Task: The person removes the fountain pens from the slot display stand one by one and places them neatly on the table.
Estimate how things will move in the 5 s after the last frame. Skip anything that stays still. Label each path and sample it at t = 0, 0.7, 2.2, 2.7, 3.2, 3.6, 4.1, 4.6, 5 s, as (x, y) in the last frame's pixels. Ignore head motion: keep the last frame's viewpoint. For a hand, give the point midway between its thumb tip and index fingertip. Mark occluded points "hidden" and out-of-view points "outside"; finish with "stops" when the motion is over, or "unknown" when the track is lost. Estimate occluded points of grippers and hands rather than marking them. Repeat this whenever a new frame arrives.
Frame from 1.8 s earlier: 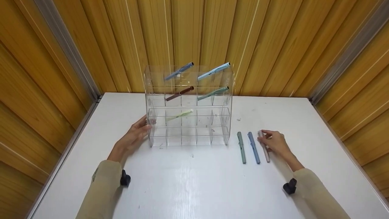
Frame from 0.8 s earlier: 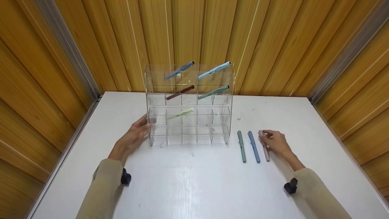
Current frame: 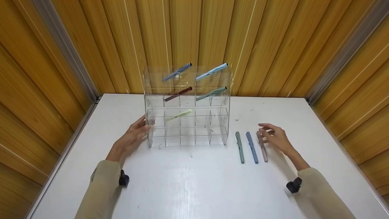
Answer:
pale lime fountain pen: (179, 115) (179, 115) (179, 115) (179, 115) (179, 115) (179, 115) (180, 114) (183, 112) (193, 111)
right hand: (263, 129) (249, 127) (214, 119) (197, 117) (186, 116) (185, 115) (184, 114) (188, 112) (200, 110)

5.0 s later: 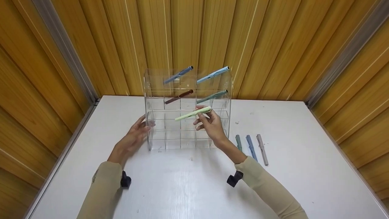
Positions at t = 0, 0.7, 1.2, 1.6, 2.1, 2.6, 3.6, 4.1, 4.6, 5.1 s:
pale lime fountain pen: (194, 114) (204, 123) (209, 127) (216, 131) (232, 133) (249, 137) (269, 140) (273, 144) (272, 148) (272, 150)
right hand: (201, 113) (211, 115) (214, 119) (220, 122) (236, 123) (252, 128) (273, 131) (276, 134) (273, 138) (270, 141)

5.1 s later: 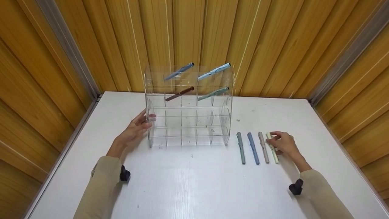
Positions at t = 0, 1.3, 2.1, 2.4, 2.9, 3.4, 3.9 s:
right hand: (272, 139) (276, 134) (258, 126) (251, 122) (237, 111) (232, 97) (223, 93)

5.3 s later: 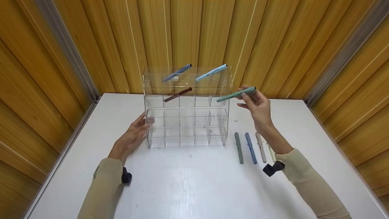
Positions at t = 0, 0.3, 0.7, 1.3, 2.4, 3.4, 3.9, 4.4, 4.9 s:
sage green fountain pen: (237, 94) (241, 101) (245, 108) (255, 117) (269, 127) (281, 141) (280, 146) stops
right hand: (246, 93) (248, 99) (252, 105) (260, 110) (274, 119) (284, 132) (282, 137) (279, 138) (278, 137)

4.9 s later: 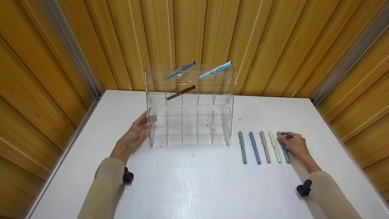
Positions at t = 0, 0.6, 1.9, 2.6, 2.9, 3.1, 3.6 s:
right hand: (283, 137) (288, 132) (243, 120) (231, 112) (224, 110) (221, 108) (211, 103)

